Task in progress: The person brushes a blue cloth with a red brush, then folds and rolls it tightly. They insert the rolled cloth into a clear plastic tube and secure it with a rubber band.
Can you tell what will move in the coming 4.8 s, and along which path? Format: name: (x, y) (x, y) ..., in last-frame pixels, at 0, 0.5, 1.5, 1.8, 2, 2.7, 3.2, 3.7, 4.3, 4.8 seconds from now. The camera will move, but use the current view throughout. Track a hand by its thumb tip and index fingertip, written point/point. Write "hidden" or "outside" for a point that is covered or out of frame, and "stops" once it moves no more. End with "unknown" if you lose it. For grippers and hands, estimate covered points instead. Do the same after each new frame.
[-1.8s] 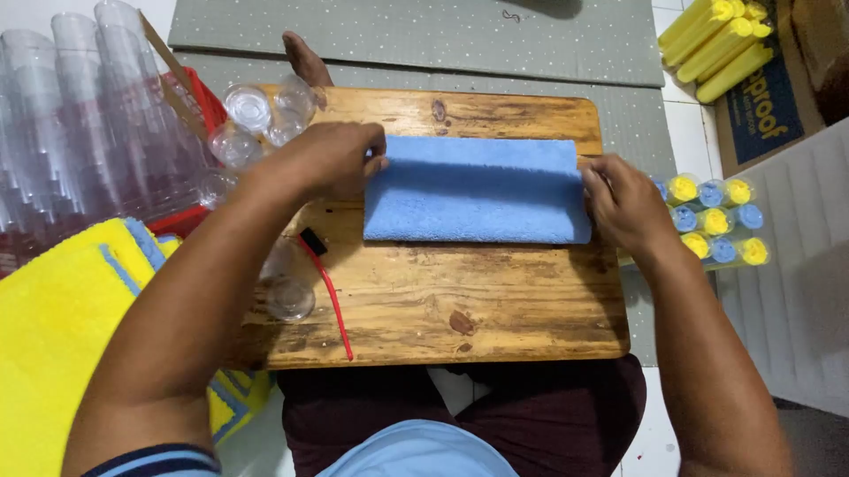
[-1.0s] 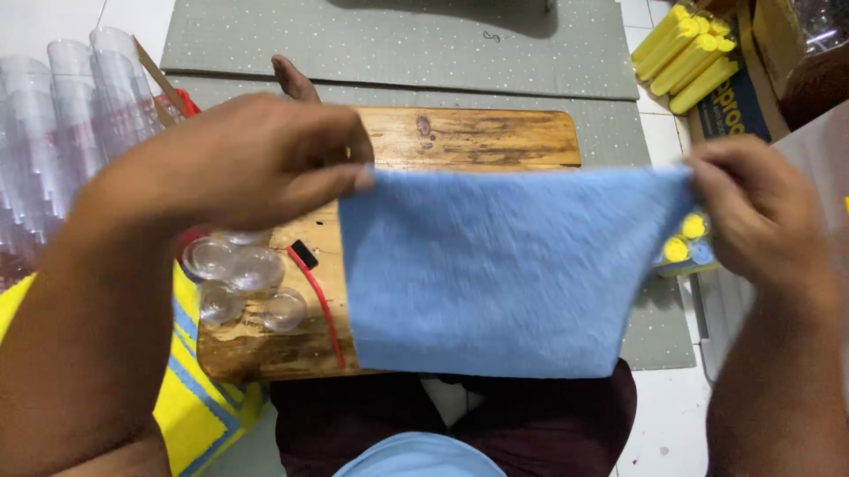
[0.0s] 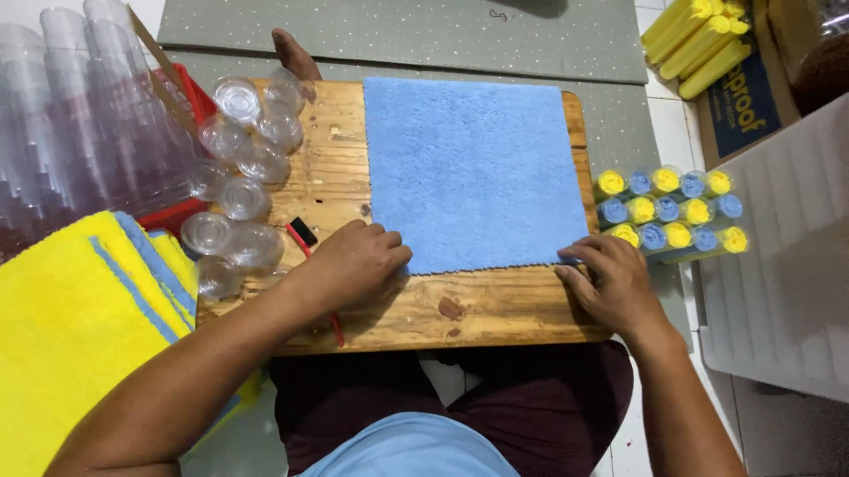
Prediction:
blue microfiber cloth: (474, 176) (462, 217) stops
red brush with black bristles: (318, 269) (318, 269) (294, 272) (313, 262) (330, 252) (421, 341) (391, 347) (409, 350) (451, 343) (428, 349)
left hand: (393, 282)/(396, 260) (370, 324)/(372, 314) (358, 370)/(353, 369) (359, 372)/(351, 370) (361, 368)/(354, 366) (377, 345)/(364, 319) (379, 348)/(365, 329) stops
right hand: (562, 269)/(562, 253) (554, 310)/(559, 307) (304, 278)/(326, 270) (320, 264)/(339, 264) (335, 253)/(352, 255) (430, 355)/(421, 326) (412, 363)/(394, 331) (432, 368)/(416, 339) (477, 369)/(457, 327) (452, 374)/(435, 343)

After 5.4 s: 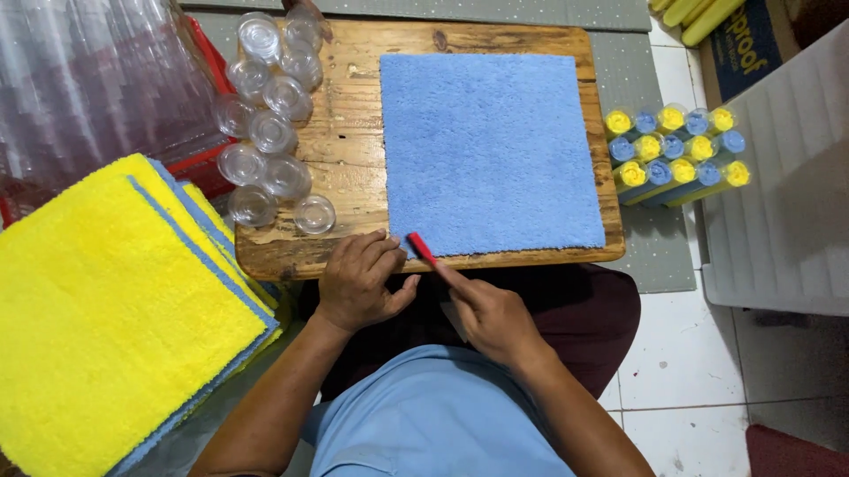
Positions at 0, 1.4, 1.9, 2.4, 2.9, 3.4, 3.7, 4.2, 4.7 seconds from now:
red brush with black bristles: (440, 269) (545, 254) (482, 267) (631, 268) (442, 250) (463, 242) (480, 245) (628, 238) (468, 230)
left hand: (416, 272)/(401, 255) (416, 271)/(405, 251) (415, 271)/(405, 252) (417, 272)/(404, 250) (423, 258)/(408, 245) (416, 247)/(409, 235) (414, 245)/(407, 235) stops
right hand: (459, 294)/(440, 265) (549, 292)/(541, 254) (496, 299)/(480, 269) (631, 297)/(632, 264) (462, 274)/(442, 249) (483, 275)/(464, 247) (501, 274)/(479, 241) (626, 271)/(630, 236) (487, 259)/(469, 230)

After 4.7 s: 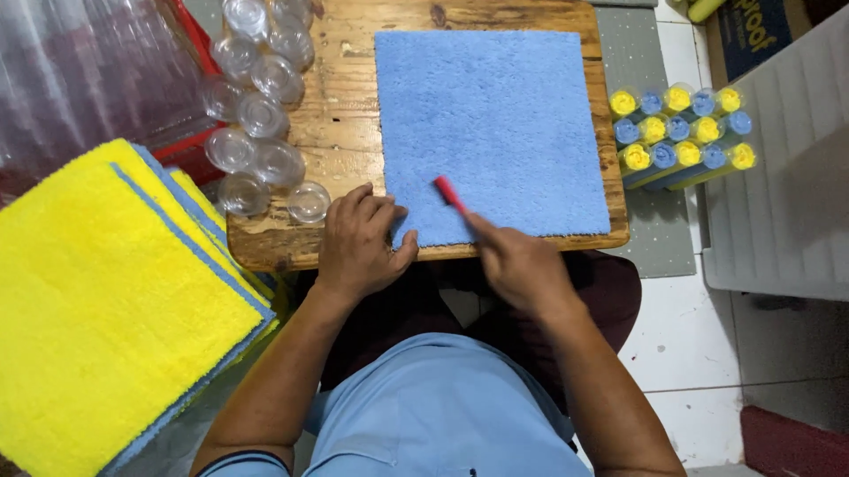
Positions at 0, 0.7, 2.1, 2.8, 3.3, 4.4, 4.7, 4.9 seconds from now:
red brush with black bristles: (467, 215) (447, 205) (597, 214) (428, 186) (456, 177) (598, 172) (597, 144) (437, 172)
left hand: (414, 232)/(401, 214) (414, 233)/(403, 212) (408, 237)/(399, 209) (416, 219)/(393, 197) (411, 222)/(399, 178) (410, 221)/(398, 176) (412, 215)/(396, 174) (415, 208)/(398, 171)
right hand: (487, 245)/(468, 215) (469, 239)/(446, 207) (608, 248)/(596, 207) (451, 215)/(424, 186) (478, 207)/(456, 180) (611, 203)/(597, 171) (596, 183)/(592, 144) (459, 201)/(439, 175)

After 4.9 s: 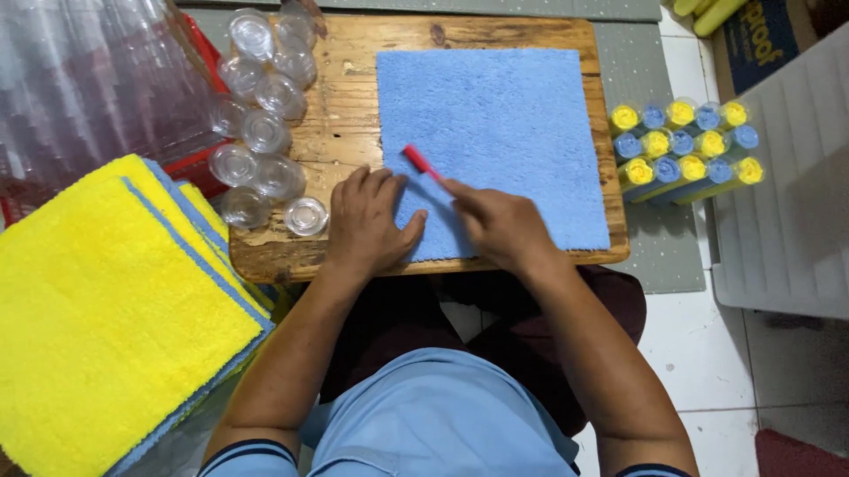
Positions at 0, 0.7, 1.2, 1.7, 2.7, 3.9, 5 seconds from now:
red brush with black bristles: (440, 180) (451, 169) (514, 160) (523, 162) (508, 149) (501, 127) (514, 112)
left hand: (419, 215)/(402, 179) (415, 216)/(398, 184) (417, 218)/(402, 176) (417, 218)/(401, 176) (421, 200)/(400, 162) (422, 199)/(398, 158) (422, 191)/(399, 143)
right hand: (462, 208)/(442, 183) (467, 192)/(449, 173) (529, 186)/(515, 159) (538, 191)/(525, 162) (525, 183)/(509, 155) (516, 155)/(501, 129) (525, 146)/(514, 116)

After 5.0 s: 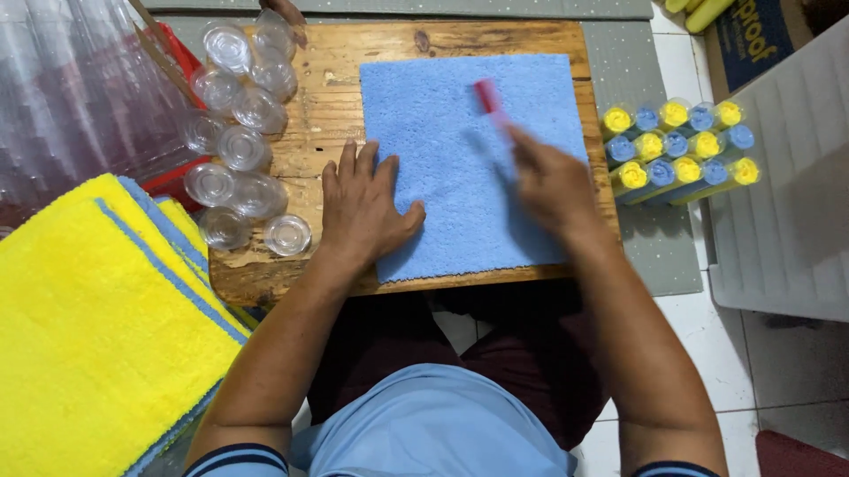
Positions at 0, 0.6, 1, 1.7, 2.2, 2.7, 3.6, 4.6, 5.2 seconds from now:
red brush with black bristles: (504, 126) (421, 130) (435, 125) (486, 138) (587, 109) (431, 110) (428, 81) (434, 124) (428, 107)
left hand: (416, 207)/(391, 159) (416, 196)/(386, 154) (397, 171)/(382, 154) (401, 168)/(387, 137) (398, 171)/(385, 140) (402, 175)/(387, 143) (402, 186)/(381, 135) (403, 188)/(385, 109) (407, 183)/(387, 115)
right hand: (517, 160)/(505, 129) (447, 163)/(423, 135) (457, 160)/(434, 130) (502, 162)/(479, 140) (587, 142)/(583, 110) (451, 144)/(423, 116) (446, 103)/(428, 80) (445, 147)/(435, 125) (443, 128)/(424, 108)

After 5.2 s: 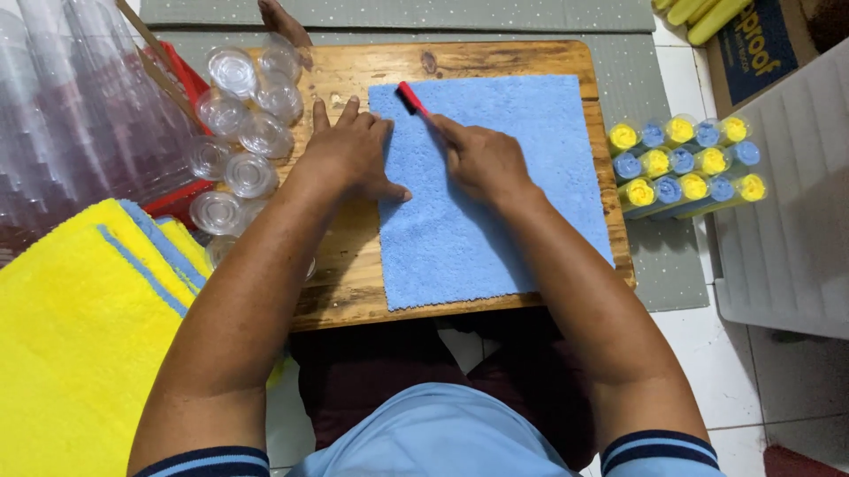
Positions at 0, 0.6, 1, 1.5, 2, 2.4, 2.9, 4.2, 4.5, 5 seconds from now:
blue microfiber cloth: (487, 188) (487, 188) (487, 188) (487, 188) (487, 188) (487, 188) (487, 188) (487, 188) (480, 193) (484, 206)
red brush with black bristles: (431, 119) (463, 137) (478, 148) (557, 128) (557, 116) (576, 111) (558, 107) (341, 252) stops
left hand: (409, 196)/(388, 126) (405, 194)/(386, 124) (405, 195)/(386, 124) (406, 196)/(385, 122) (405, 197)/(387, 123) (405, 198)/(385, 122) (401, 200)/(383, 123) (407, 276)/(405, 255) (410, 318)/(404, 291) (410, 313)/(404, 305)
right hand: (446, 141)/(427, 120) (472, 143)/(456, 132) (504, 178)/(482, 151) (569, 162)/(555, 130) (569, 147)/(552, 118) (586, 139)/(569, 113) (570, 136)/(552, 110) (461, 304)/(454, 284) (573, 294)/(572, 277) (580, 285)/(579, 282)

